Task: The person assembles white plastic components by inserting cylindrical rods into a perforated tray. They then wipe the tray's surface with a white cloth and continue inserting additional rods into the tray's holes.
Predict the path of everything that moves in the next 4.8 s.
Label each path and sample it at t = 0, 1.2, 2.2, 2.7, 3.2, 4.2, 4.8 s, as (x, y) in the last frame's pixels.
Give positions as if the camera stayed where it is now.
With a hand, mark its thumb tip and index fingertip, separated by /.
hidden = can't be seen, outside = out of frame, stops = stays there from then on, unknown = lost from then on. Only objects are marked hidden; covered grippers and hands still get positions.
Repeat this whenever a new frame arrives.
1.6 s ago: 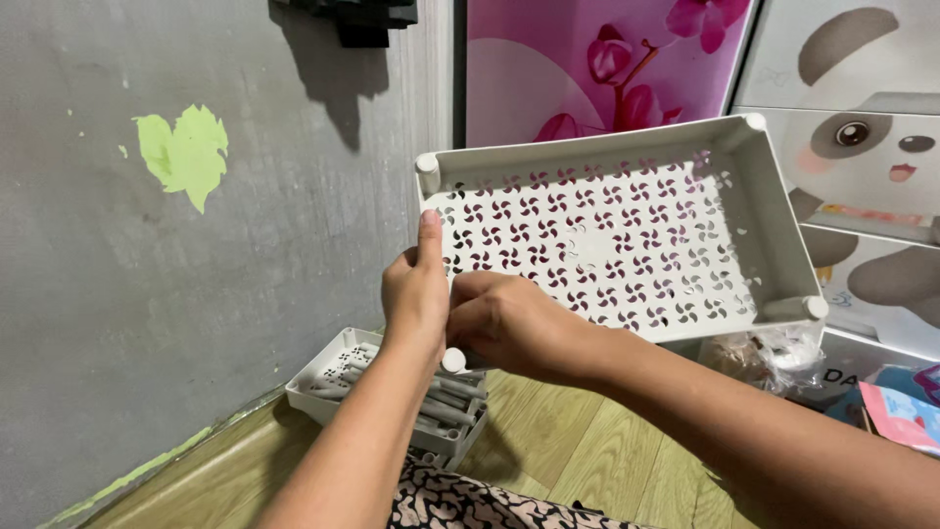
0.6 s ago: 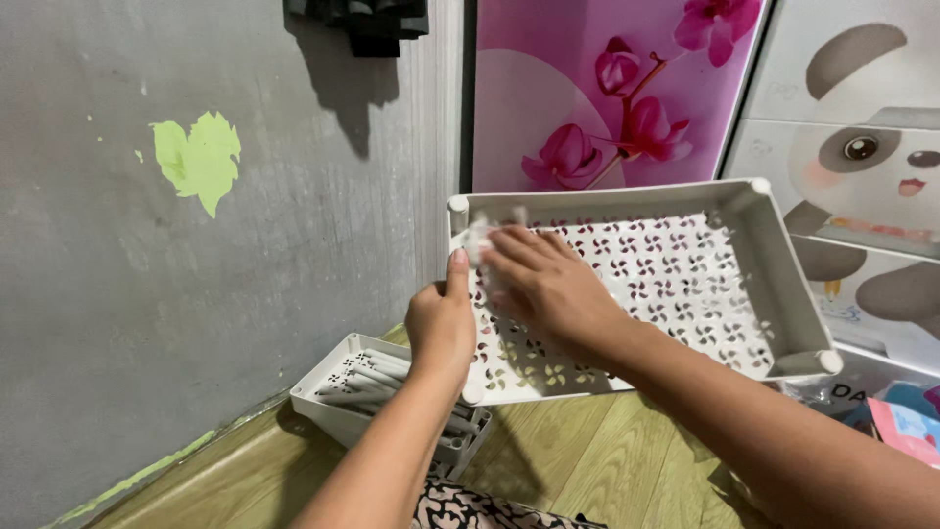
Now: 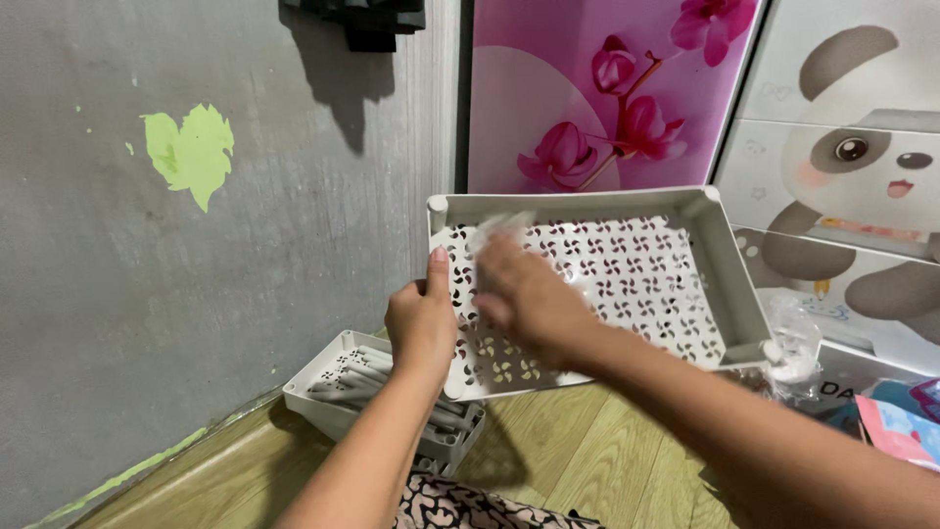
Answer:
white perforated plastic tray: (590, 291) (500, 245) (487, 256) (524, 270) (517, 252) (531, 260) (552, 308)
small white cloth: (502, 235) (589, 248) (607, 276) (633, 214) (507, 296) (615, 199) (523, 243)
left hand: (438, 254)/(452, 308) (368, 220)/(387, 278) (348, 233)/(370, 284) (388, 225)/(397, 283) (378, 227)/(397, 286) (382, 240)/(399, 296) (423, 268)/(436, 318)
right hand: (477, 307)/(480, 261) (573, 293)/(571, 251) (588, 310)/(581, 304) (626, 254)/(629, 232) (518, 348)/(501, 325) (573, 236)/(593, 195) (509, 279)/(511, 242)

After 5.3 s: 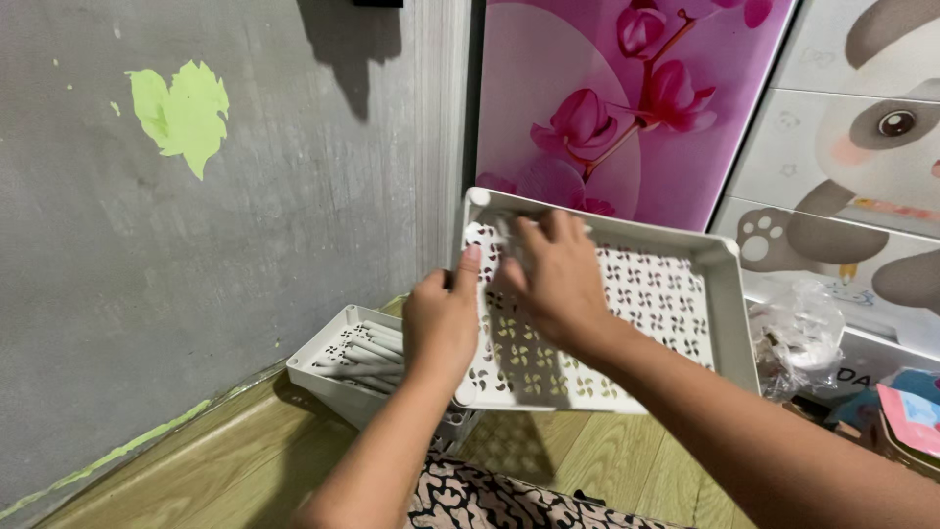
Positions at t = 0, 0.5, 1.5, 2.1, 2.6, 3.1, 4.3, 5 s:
white perforated plastic tray: (602, 312) (613, 299) (611, 284) (551, 258) (526, 246) (568, 261) (507, 214) (520, 201)
small white cloth: (517, 231) (501, 224) hidden (616, 234) (555, 256) (478, 259) (611, 216) (463, 297)
left hand: (478, 249)/(471, 301) (469, 245)/(476, 294) (462, 238)/(475, 284) (412, 231)/(431, 284) (390, 220)/(410, 272) (430, 225)/(442, 286) (365, 201)/(396, 248) (367, 202)/(388, 237)
right hand: (511, 264)/(524, 222) (477, 297)/(474, 245) (486, 322)/(472, 312) (634, 238)/(622, 228) (564, 282)/(557, 268) (485, 322)/(475, 284) (584, 261)/(599, 234) (454, 349)/(458, 329)

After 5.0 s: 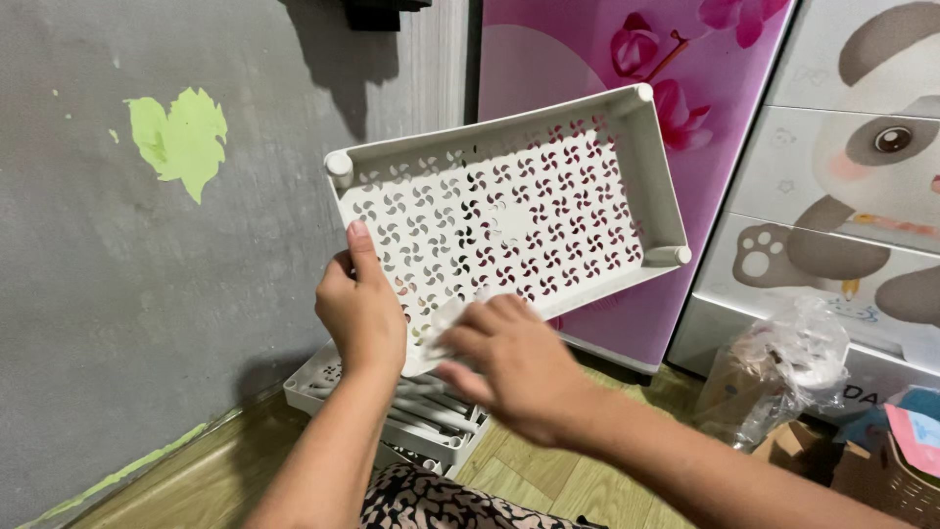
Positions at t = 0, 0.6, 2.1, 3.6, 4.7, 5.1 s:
white perforated plastic tray: (508, 220) (516, 227) (614, 311) (608, 317) (518, 241) (514, 235)
small white cloth: (452, 317) (501, 285) (493, 222) (509, 236) (609, 300) (585, 307)
left hand: (356, 224)/(379, 258) (377, 212)/(393, 248) (458, 246)/(469, 293) (471, 259)/(468, 317) (398, 209)/(400, 245) (394, 203)/(394, 237)
right hand: (444, 370)/(448, 349) (488, 343)/(486, 327) (484, 284)/(490, 229) (514, 282)/(513, 220) (620, 300)/(625, 295) (591, 324)/(594, 314)

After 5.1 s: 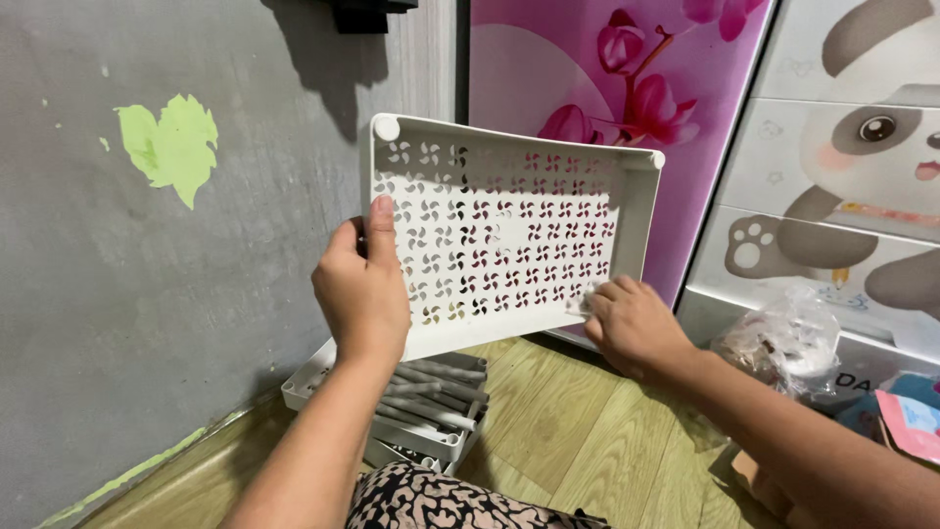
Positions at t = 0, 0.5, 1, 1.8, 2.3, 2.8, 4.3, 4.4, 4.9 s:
white perforated plastic tray: (508, 231) (515, 211) (494, 223) (496, 209) (504, 252) (557, 322) (526, 399) (523, 397) (502, 395)
small white cloth: (582, 301) (440, 341) (490, 314) (567, 267) (504, 318) (574, 307) hidden hidden (544, 342)
left hand: (386, 201)/(388, 236) (377, 203)/(390, 234) (369, 220)/(389, 254) (351, 196)/(372, 231) (377, 224)/(395, 259) (483, 255)/(451, 238) (557, 348)/(540, 321) (552, 345)/(532, 316) (529, 343)/(510, 316)
right hand: (588, 318)/(591, 308) (480, 375)/(445, 332) (523, 347)/(482, 324) (579, 289)/(554, 278) (518, 330)/(511, 324) (572, 335)/(572, 327) (581, 352)/(563, 348) (583, 375)/(562, 382) (558, 350)/(544, 341)

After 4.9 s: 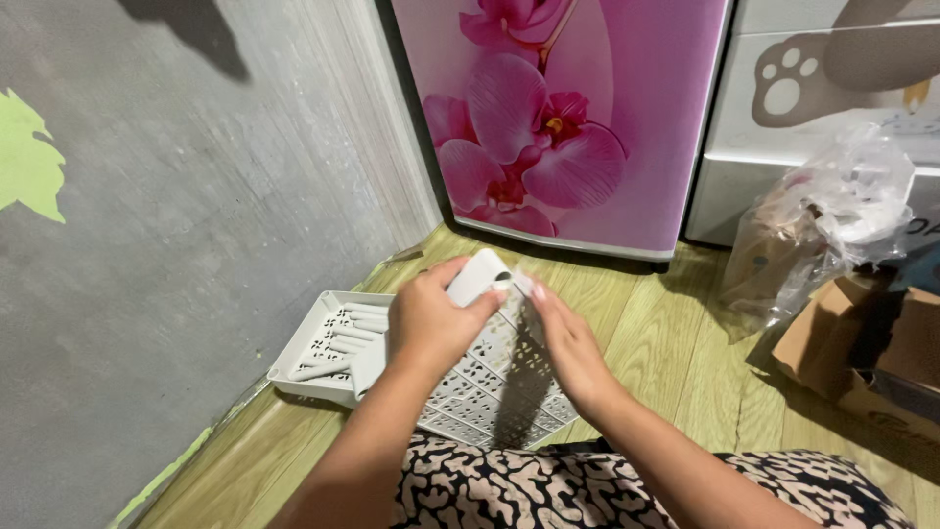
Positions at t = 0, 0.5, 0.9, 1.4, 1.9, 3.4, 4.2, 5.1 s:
white perforated plastic tray: (477, 364) (461, 368) (474, 359) (456, 361) (469, 359) (454, 354) (457, 360) (442, 355)
small white cloth: (524, 284) (477, 259) (477, 257) (477, 255) hidden (546, 346) (476, 300) (526, 339)
left hand: (499, 294)/(473, 263) (475, 293)/(461, 259) (481, 294)/(448, 262) (477, 285)/(451, 259) (484, 289)/(454, 260) (454, 280)/(423, 256) (456, 292)/(425, 266) (432, 292)/(402, 269)
right hand: (540, 293)/(527, 280) (495, 271)/(475, 247) (587, 344)/(571, 346) (497, 259)/(477, 246) (585, 349)/(575, 341) (559, 339)/(554, 334) (489, 287)/(484, 279) (538, 330)/(531, 321)

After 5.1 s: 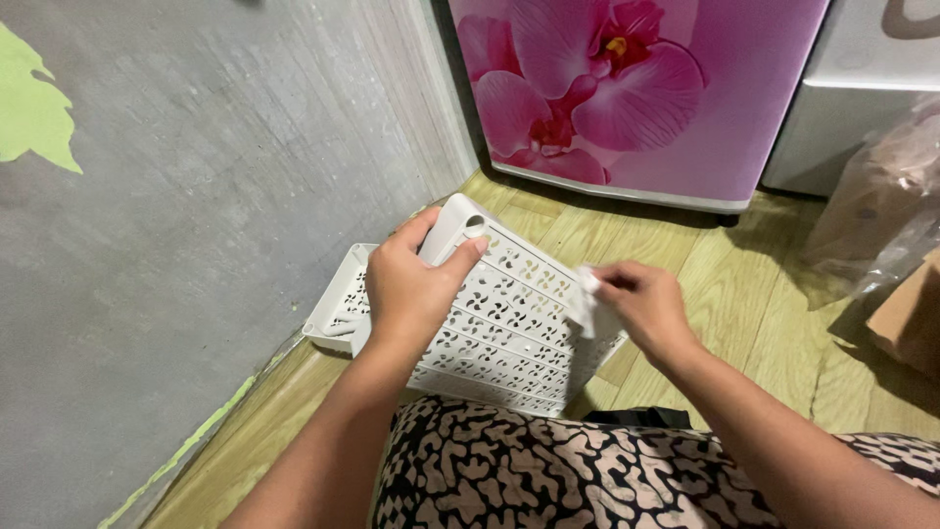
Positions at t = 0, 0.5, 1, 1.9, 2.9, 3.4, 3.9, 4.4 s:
white perforated plastic tray: (492, 316) (499, 321) (505, 318) (492, 311) (502, 318) (509, 316) (504, 326) (533, 324)
small white cloth: (583, 298) (556, 282) (633, 334) (593, 281) (577, 273) (615, 266) hidden hidden
left hand: (483, 245)/(448, 217) (498, 247)/(462, 216) (503, 241)/(468, 207) (493, 232)/(460, 207) (510, 235)/(461, 204) (504, 238)/(463, 211) (527, 250)/(483, 212) (554, 250)/(513, 211)
right hand: (598, 289)/(590, 279) (573, 271)/(563, 261) (640, 321)/(643, 319) (594, 291)/(593, 284) (584, 275)/(576, 266) (630, 263)/(625, 255) (587, 259)/(562, 252) (655, 303)/(631, 309)

